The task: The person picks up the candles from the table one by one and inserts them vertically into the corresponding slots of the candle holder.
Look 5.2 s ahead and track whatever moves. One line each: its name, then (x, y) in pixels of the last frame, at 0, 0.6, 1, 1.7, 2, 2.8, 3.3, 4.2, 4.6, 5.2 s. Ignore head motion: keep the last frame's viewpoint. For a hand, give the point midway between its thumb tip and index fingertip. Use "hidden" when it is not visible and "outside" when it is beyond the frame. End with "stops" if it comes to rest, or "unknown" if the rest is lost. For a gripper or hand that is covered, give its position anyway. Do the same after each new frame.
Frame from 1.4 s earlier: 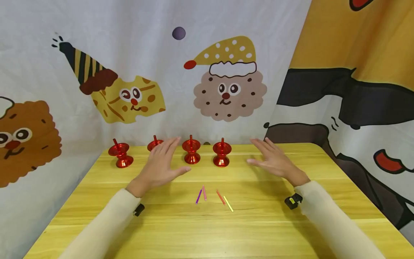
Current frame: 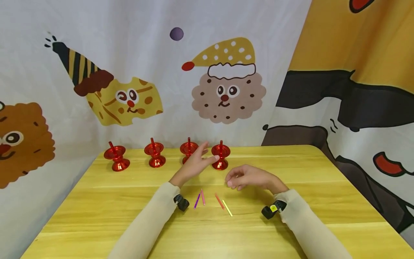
red candle holder: (221, 157) (221, 157) (221, 157) (221, 157) (220, 156) (219, 159) (221, 162) (227, 170) stops
yellow candle: (227, 208) (227, 208) (229, 207) (229, 201) (228, 201) (232, 192) (233, 175) (237, 150) (236, 148) (233, 150)
left hand: (214, 148) (215, 150) (218, 150) (221, 149) (221, 149) (219, 152) (222, 156) (229, 166) (230, 169) (231, 170)
right hand: (228, 184) (227, 207) (228, 209) (236, 205) (237, 204) (240, 197) (239, 183) (236, 157) (235, 153) (232, 154)

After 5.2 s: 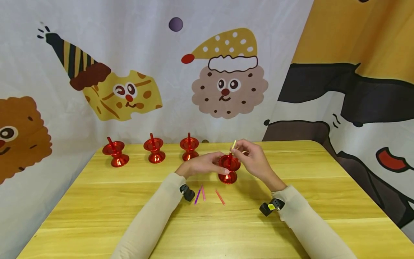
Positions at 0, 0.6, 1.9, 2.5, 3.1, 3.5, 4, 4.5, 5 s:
left hand: (232, 166) (232, 167) (232, 167) (232, 167) (232, 166) (230, 165) (224, 158) (198, 142) (189, 135)
right hand: (233, 151) (233, 152) (233, 153) (232, 151) (232, 152) (233, 155) (234, 158) stops

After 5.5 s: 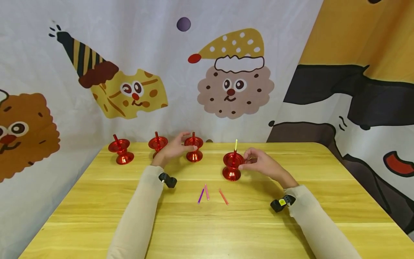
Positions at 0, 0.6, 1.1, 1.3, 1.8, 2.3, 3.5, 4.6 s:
red candle holder: (194, 149) (194, 149) (194, 149) (194, 149) (194, 151) (194, 152) (194, 155) (196, 160)
orange candle: (224, 197) (224, 197) (224, 197) (224, 197) (223, 195) (223, 194) (227, 192) (225, 183)
left hand: (194, 140) (195, 141) (195, 141) (195, 142) (195, 144) (195, 145) (194, 149) (198, 154)
right hand: (242, 166) (236, 188) (229, 194) (228, 198) (225, 200) (229, 200) (233, 198) (227, 189)

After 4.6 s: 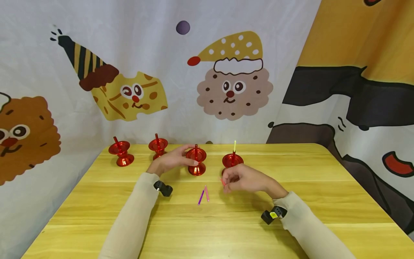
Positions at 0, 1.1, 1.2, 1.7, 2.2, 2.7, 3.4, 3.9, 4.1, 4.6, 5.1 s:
red candle holder: (196, 161) (202, 165) stops
orange candle: (225, 184) (214, 154) (212, 149) (204, 145) stops
left hand: (198, 155) (205, 159) (205, 160) (205, 161) (205, 161) (206, 161) (206, 161) (207, 160) (206, 160) (189, 144) (152, 126)
right hand: (227, 190) (213, 159) (212, 155) (205, 145) (204, 146) (203, 147) (203, 148) (204, 149) (205, 148) (205, 155) (203, 176)

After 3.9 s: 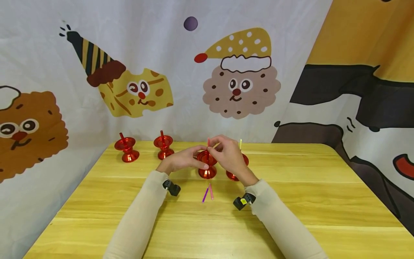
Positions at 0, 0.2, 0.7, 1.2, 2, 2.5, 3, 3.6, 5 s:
left hand: (212, 158) (211, 158) (194, 141) (158, 123) (164, 137) (164, 138) (163, 138) (165, 140) (169, 147)
right hand: (209, 147) (211, 147) (210, 153) (208, 174) (216, 189) (212, 195) (215, 194) (217, 195) (219, 194)

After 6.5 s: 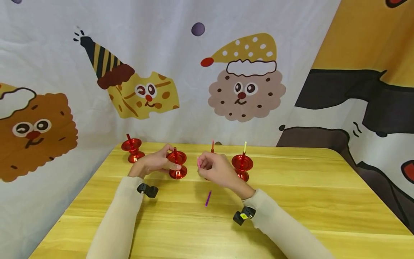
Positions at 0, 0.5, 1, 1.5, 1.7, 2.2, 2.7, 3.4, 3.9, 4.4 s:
red candle holder: (177, 165) (177, 165) (177, 165) (177, 165) (177, 165) (177, 165) (177, 165) (179, 164) (181, 165) (186, 165)
pink candle: (200, 163) (181, 144) (176, 141) (175, 143) (175, 143) (174, 143) (175, 143) (176, 142) (179, 143) (184, 143)
left hand: (178, 161) (179, 160) (179, 160) (179, 160) (179, 160) (180, 159) (179, 160) (181, 159) (183, 160) (189, 161)
right hand: (200, 170) (180, 149) (175, 143) (175, 144) (174, 145) (175, 146) (181, 158) (206, 192) (211, 204) (209, 208)

